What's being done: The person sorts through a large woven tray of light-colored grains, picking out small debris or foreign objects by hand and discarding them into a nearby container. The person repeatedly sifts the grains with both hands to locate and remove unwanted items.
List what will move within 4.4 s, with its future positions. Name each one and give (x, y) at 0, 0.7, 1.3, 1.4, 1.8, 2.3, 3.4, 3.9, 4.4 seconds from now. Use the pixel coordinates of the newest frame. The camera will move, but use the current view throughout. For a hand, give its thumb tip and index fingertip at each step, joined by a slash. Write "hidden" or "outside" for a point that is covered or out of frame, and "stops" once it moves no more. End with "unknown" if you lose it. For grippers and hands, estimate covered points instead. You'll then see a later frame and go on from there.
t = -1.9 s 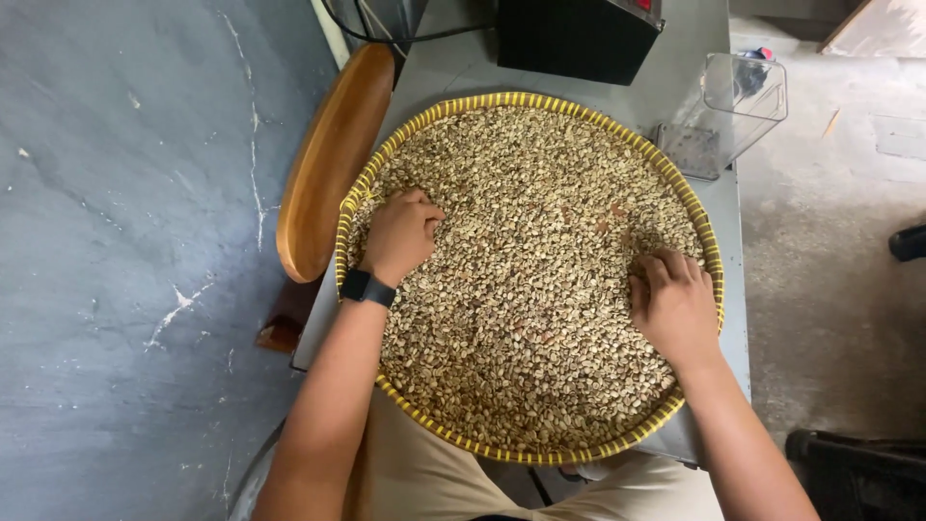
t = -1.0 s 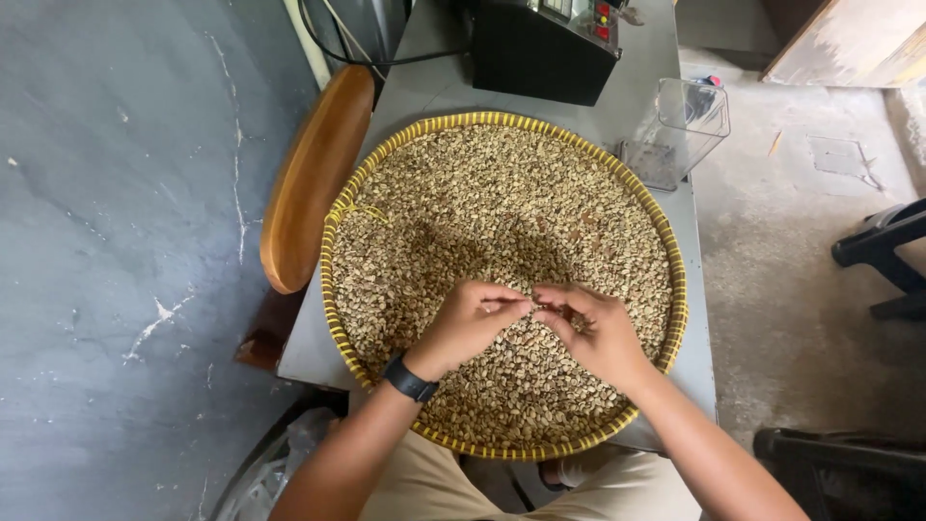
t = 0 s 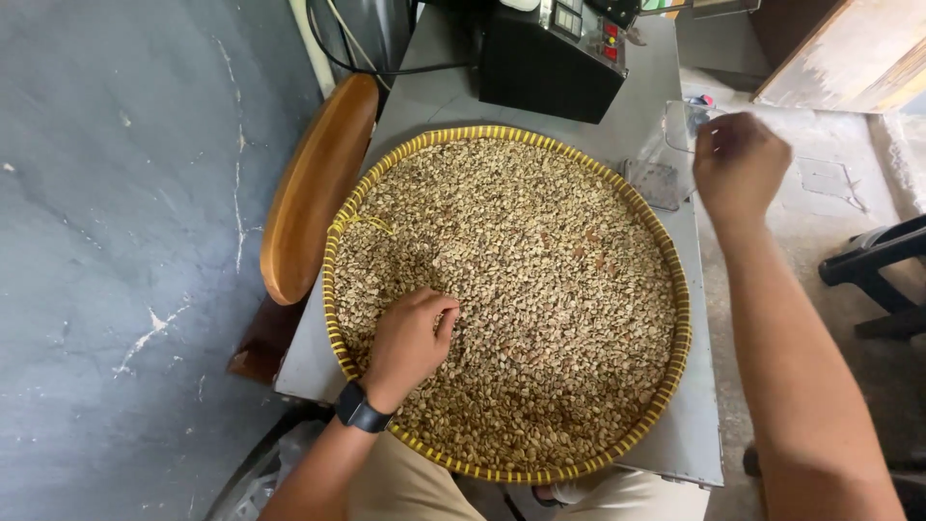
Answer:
small husked bean: hidden hidden (517, 298) (520, 299) (530, 282) stops
left hand: (456, 315)/(459, 309) (468, 314)/(471, 317) (512, 299)/(517, 294) (516, 300)/(521, 295) (522, 287)/(531, 285) (520, 284)/(525, 279) (524, 289)/(536, 293) (525, 288)/(529, 290) (525, 289)/(523, 295)
right hand: (710, 132)/(705, 136) (589, 231)/(576, 222) (522, 302)/(512, 298) (526, 300)/(518, 297) (537, 287)/(533, 279) (535, 281)/(530, 275) (534, 288)/(529, 277) stops

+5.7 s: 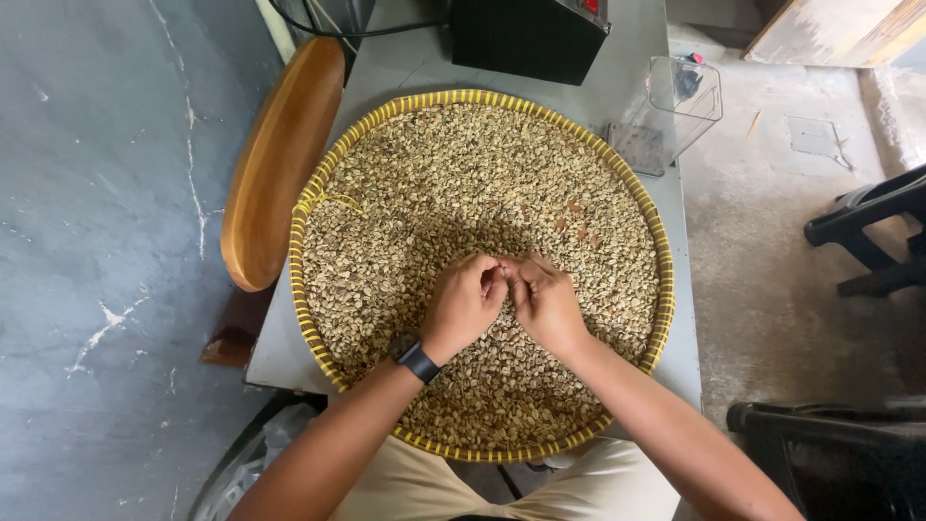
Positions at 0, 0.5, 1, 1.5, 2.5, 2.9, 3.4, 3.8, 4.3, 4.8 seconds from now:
left hand: (500, 274)/(498, 277) (497, 278)/(496, 279) (497, 281)/(497, 285) (499, 277)/(499, 280) (478, 259)/(483, 262) (471, 282)/(475, 264) (464, 268)/(475, 266) (469, 275)/(478, 279) (479, 289)/(483, 285) (470, 281)/(481, 281)
right hand: (501, 272)/(499, 280) (502, 275)/(494, 273) (505, 276)/(499, 283) (508, 277)/(496, 272) (539, 256)/(534, 242) (515, 277)/(505, 257) (498, 296)/(493, 291) (509, 284)/(510, 277) (695, 110)/(684, 107) (659, 117)/(643, 107)

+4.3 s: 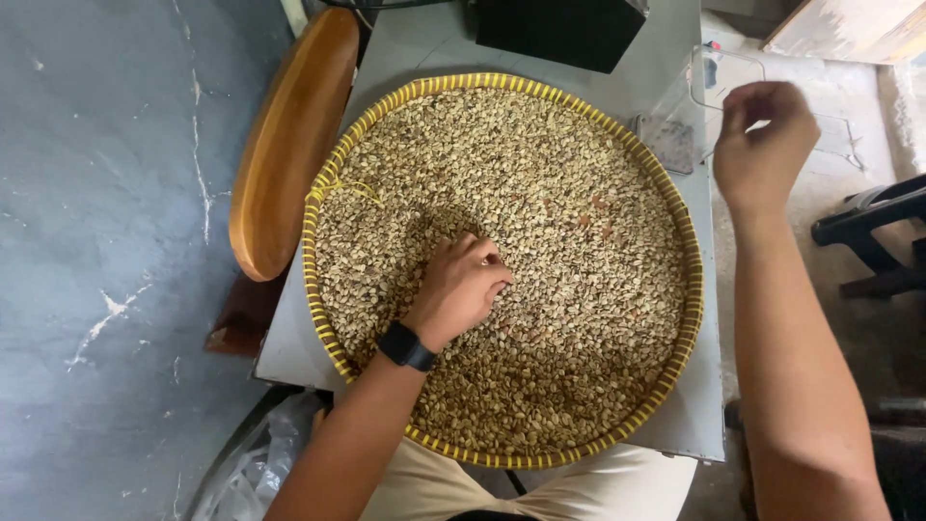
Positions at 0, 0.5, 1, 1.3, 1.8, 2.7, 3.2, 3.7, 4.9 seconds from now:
small debris piece: hidden hidden (510, 257) (532, 240) hidden hidden hidden hidden hidden
left hand: (500, 285)/(504, 282) (490, 277)/(501, 276) (503, 254)/(507, 255) (504, 255)/(513, 253) (491, 276)/(488, 278) (495, 281)/(502, 280) (487, 271)/(494, 278) (478, 255)/(480, 258) (468, 285)/(468, 290)
right hand: (744, 106)/(732, 102) (703, 112)/(687, 100) (519, 266)/(511, 254) (539, 239)/(532, 237) (783, 62)/(771, 57) (559, 236)/(534, 231) (541, 272)/(522, 267) (504, 286)/(496, 287) (741, 91)/(726, 92)

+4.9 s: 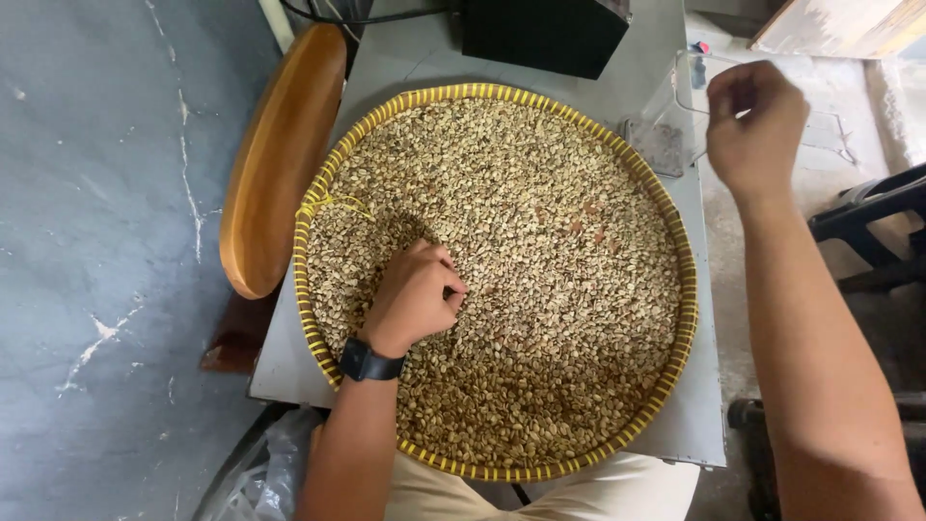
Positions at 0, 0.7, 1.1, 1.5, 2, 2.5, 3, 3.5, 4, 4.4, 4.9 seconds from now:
small debris piece: hidden hidden (474, 266) (485, 262) (626, 154) hidden hidden hidden hidden hidden hidden
left hand: (461, 295)/(461, 299) (458, 300)/(462, 292) (467, 273)/(469, 273) (482, 259)/(487, 257) (477, 264)/(484, 251) (481, 269)/(486, 263) (438, 235)/(421, 206) (490, 243)/(488, 245) (479, 241)/(487, 232) (484, 237)/(482, 237) (519, 243)/(522, 243)
right hand: (723, 93)/(709, 94) (612, 175)/(601, 163) (506, 270)/(490, 263) (491, 266)/(483, 259) (642, 165)/(625, 160) (694, 123)/(679, 121) (550, 274)/(559, 233) (548, 273)/(560, 234) (550, 277)/(558, 246) (551, 277)/(560, 253) (545, 259)/(537, 248)

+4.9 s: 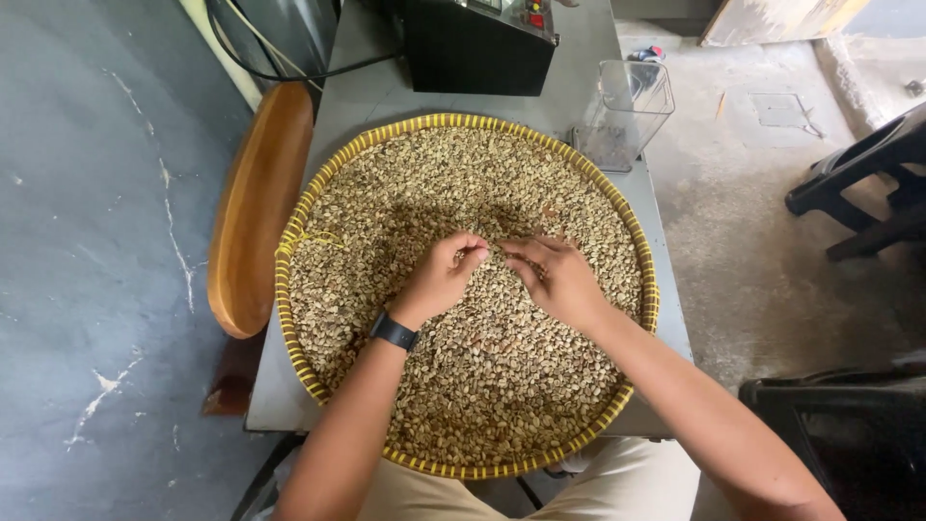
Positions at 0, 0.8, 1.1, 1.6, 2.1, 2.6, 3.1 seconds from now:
small debris piece: (488, 247) (652, 69) hidden hidden hidden hidden hidden
left hand: (484, 254)/(488, 254) (424, 233)/(418, 213) (444, 234)/(397, 202) (529, 427)/(528, 333) (521, 235)/(500, 190) (478, 278)/(506, 270) (480, 245)/(483, 240)
right hand: (508, 266)/(499, 256) (656, 78)/(646, 70) (514, 275)/(527, 235) (517, 281)/(536, 233) (517, 282)/(537, 234) (527, 280)/(535, 251) (526, 283)/(541, 272)

